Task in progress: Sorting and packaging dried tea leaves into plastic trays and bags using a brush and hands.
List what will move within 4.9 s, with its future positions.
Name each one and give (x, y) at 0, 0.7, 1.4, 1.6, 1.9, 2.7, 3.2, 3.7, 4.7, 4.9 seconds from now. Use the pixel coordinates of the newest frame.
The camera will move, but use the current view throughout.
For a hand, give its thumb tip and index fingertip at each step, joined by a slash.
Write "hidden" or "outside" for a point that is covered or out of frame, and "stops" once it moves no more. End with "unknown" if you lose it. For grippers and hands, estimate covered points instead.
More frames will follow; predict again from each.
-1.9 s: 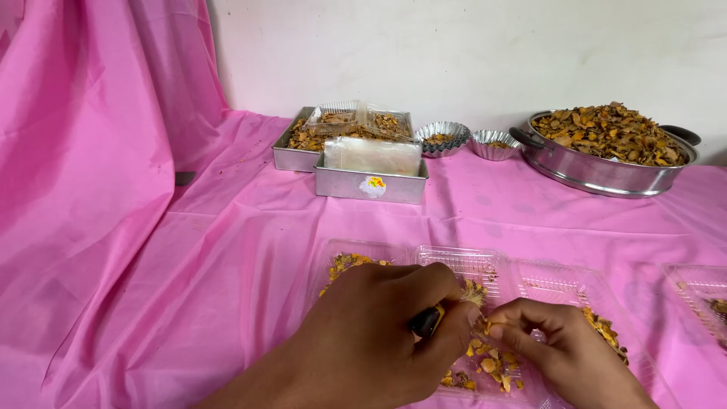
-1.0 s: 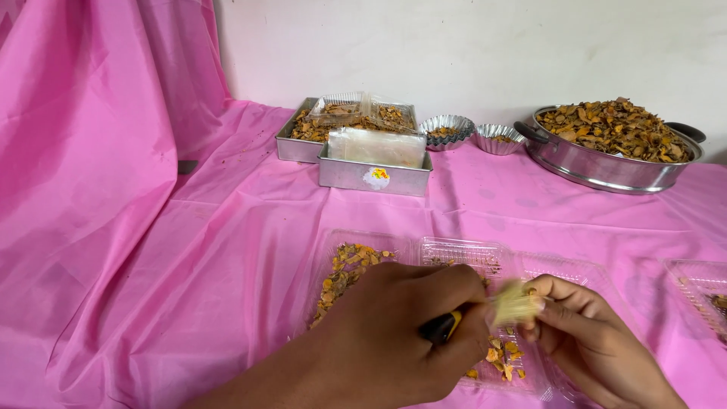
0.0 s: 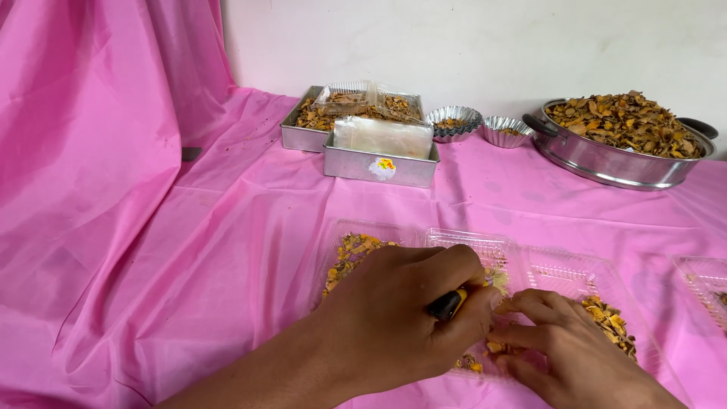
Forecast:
small brush with yellow and black handle: (463, 295) (473, 306) (483, 316) (471, 311) (480, 292) (471, 296) (477, 297) (466, 302) (482, 324) (486, 321)
dried yellow leaf piece: hidden (527, 297) (523, 308) (528, 300) (538, 311) hidden hidden hidden hidden hidden
left hand: (487, 294)/(457, 298) (495, 295)/(471, 312) (514, 313)/(478, 323) (497, 305)/(480, 317) (489, 281)/(480, 299) (494, 283)/(466, 296) (495, 287)/(464, 298) (491, 288)/(458, 301) (489, 306)/(466, 330) (505, 314)/(485, 312)
right hand: (501, 364)/(483, 344) (536, 306)/(525, 304) (537, 309)/(516, 297) (543, 308)/(523, 295) (549, 309)/(536, 295) (507, 335)/(510, 350) (490, 338)/(500, 338) (515, 325)/(521, 340) (541, 306)/(534, 292) (537, 307)/(531, 292)

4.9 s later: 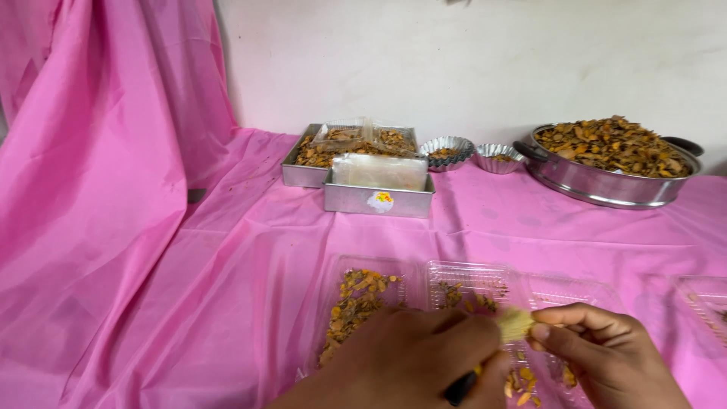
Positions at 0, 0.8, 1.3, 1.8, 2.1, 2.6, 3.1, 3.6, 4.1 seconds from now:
small brush with yellow and black handle: (482, 361) (475, 332) (450, 320) (450, 303) (445, 290) (462, 356) (460, 351) (483, 359) (502, 372)
left hand: (499, 353)/(481, 351) (467, 323)/(458, 342) (438, 315)/(441, 324) (459, 304)/(448, 312) (449, 304)/(436, 308) (474, 351)/(445, 358) (469, 351)/(456, 364) (493, 355)/(470, 363) (509, 371)/(493, 376)
right hand: (540, 336)/(532, 321) (525, 332)/(518, 322) (570, 331)/(560, 329) (517, 374)/(495, 353) (518, 377)/(499, 363) outside/(525, 350) (541, 406)/(527, 387) (542, 408)/(521, 373) (557, 408)/(548, 373)

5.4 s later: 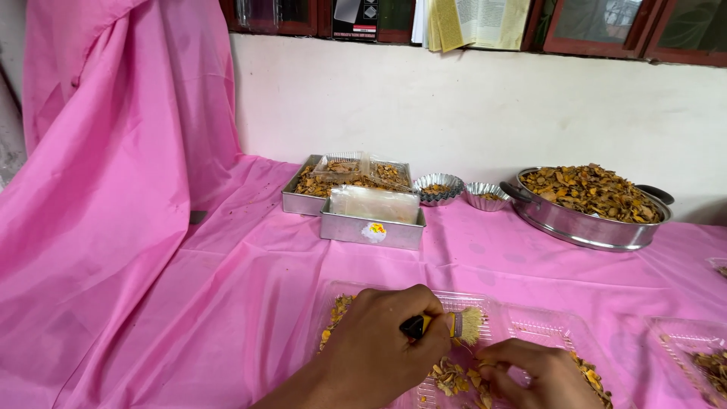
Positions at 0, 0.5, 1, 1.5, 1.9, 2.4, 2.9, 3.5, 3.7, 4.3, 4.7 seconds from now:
small brush with yellow and black handle: (438, 325) (443, 335) (457, 356) (451, 363) (455, 356) (452, 350) (451, 352) (457, 353) (444, 353) (456, 347) (450, 348)
dried brown leaf piece: (479, 366) (501, 356) (508, 346) (505, 352) hidden hidden hidden hidden hidden hidden hidden
left hand: (441, 319)/(430, 337) (447, 329)/(436, 345) (456, 353)/(446, 361) (456, 358)/(440, 368) (458, 359)/(458, 359) (457, 347)/(453, 349) (452, 351)/(451, 355) (458, 350)/(454, 356) (449, 353)/(432, 358) (458, 345)/(454, 351) (453, 347)/(446, 354)
right hand: (487, 372)/(477, 358) (508, 366)/(498, 357) (515, 359)/(502, 346) (518, 362)/(509, 334) (565, 352)/(555, 346) (503, 398)/(497, 379) (509, 386)/(498, 389) (518, 365)/(519, 338) (521, 361)/(519, 337) (516, 384)/(507, 373) (493, 398)/(464, 380)

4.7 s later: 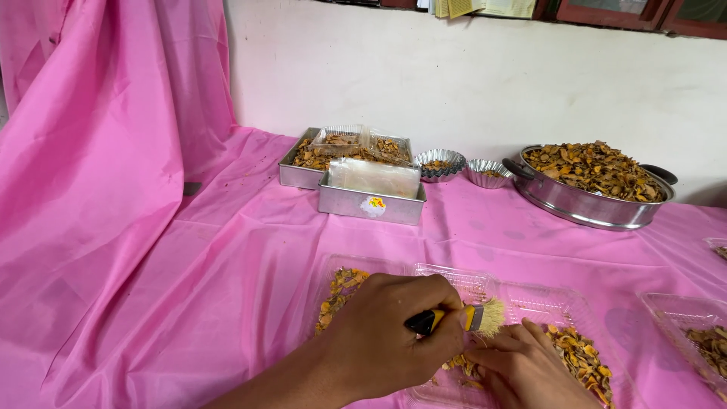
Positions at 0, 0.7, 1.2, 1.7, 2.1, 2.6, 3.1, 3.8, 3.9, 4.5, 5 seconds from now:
small brush with yellow and black handle: (452, 319) (452, 322) (462, 324) (479, 333) (451, 314) (422, 312) (422, 302) (442, 334) (462, 335) (486, 351) (448, 306)
dried yellow leaf piece: hidden hidden hidden hidden hidden hidden hidden (507, 330) (527, 333) (548, 342) (500, 341)
left hand: (455, 318)/(448, 325) (453, 320)/(445, 329) (454, 325)/(452, 330) (470, 336)/(476, 339) (453, 310)/(442, 322) (427, 310)/(411, 322) (430, 303)/(413, 314) (445, 327)/(427, 341) (467, 329)/(481, 324) (490, 344)/(499, 343) (450, 296)/(443, 318)
right hand: (488, 370)/(460, 353) (489, 352)/(481, 344) (525, 325)/(512, 314) (547, 324)/(530, 309) (549, 323)/(542, 316) (439, 326)/(421, 317) (429, 339)/(426, 336) (530, 336)/(518, 323) (542, 338)/(529, 328) (552, 342)/(534, 330) (523, 372)/(510, 356)

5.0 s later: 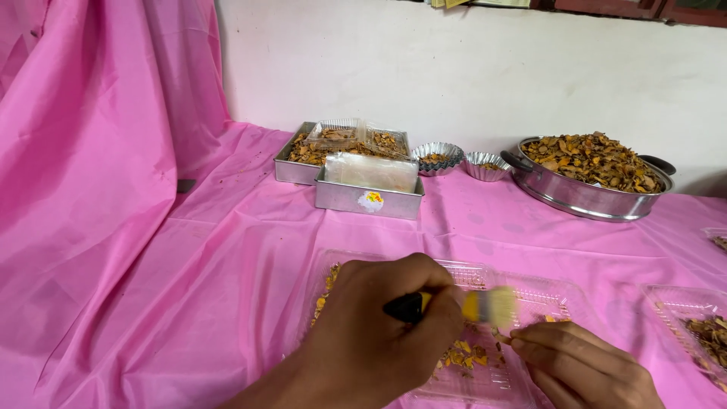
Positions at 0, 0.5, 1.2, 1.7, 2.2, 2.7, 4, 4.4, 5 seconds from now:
small brush with yellow and black handle: (450, 306) (448, 300) (435, 296) (453, 315) (469, 309) (465, 309) (418, 259) (425, 296) (432, 326)
thin dried orange leaf piece: hidden hidden hidden hidden hidden hidden hidden (493, 300) (507, 306)
left hand: (451, 295)/(445, 318) (465, 297)/(464, 316) (450, 296)/(450, 306) (464, 318)/(447, 333) (476, 315)/(472, 328) (478, 305)/(466, 328) (426, 275)/(437, 262) (433, 300)/(432, 307) (435, 324)/(414, 338)
right hand: (525, 369)/(512, 353) (583, 347)/(590, 317) (483, 320)/(487, 322) (500, 316)/(496, 317) (524, 316)/(517, 302) (536, 317)/(526, 300) (458, 315)/(454, 309) (498, 309)/(493, 307) (517, 313)/(502, 315)

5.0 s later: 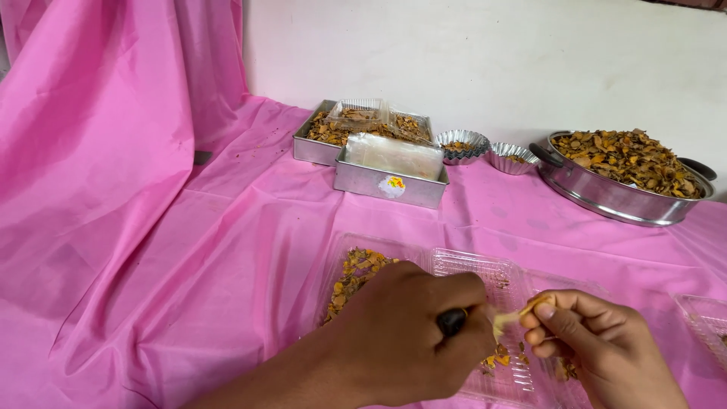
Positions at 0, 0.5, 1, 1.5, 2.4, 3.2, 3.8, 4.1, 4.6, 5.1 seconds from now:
small brush with yellow and black handle: (473, 323) (475, 322) (466, 302) (461, 300) (452, 281) (459, 283) (446, 275) (447, 281) (446, 300) (456, 286)
thin dried orange leaf piece: (534, 304) (560, 322) hidden hidden hidden hidden hidden hidden hidden hidden
dried brown-yellow leaf piece: hidden hidden hidden hidden hidden hidden hidden (489, 304) (496, 286) (519, 282)
left hand: (475, 321)/(452, 334) (478, 303)/(449, 334) (468, 295)/(462, 319) (474, 289)/(460, 305) (456, 269)/(453, 295) (459, 269)/(458, 296) (448, 263)/(443, 285) (454, 268)/(430, 293) (453, 283)/(429, 302) (444, 260)/(432, 294)
right hand: (545, 312)/(528, 313) (567, 330)/(550, 331) (583, 326)/(582, 327) (497, 330)/(510, 333) (524, 302)/(511, 304) (544, 321)/(542, 315) (462, 311)/(495, 339) (493, 298)/(485, 312) (499, 286)/(490, 284) (524, 290)/(510, 281)

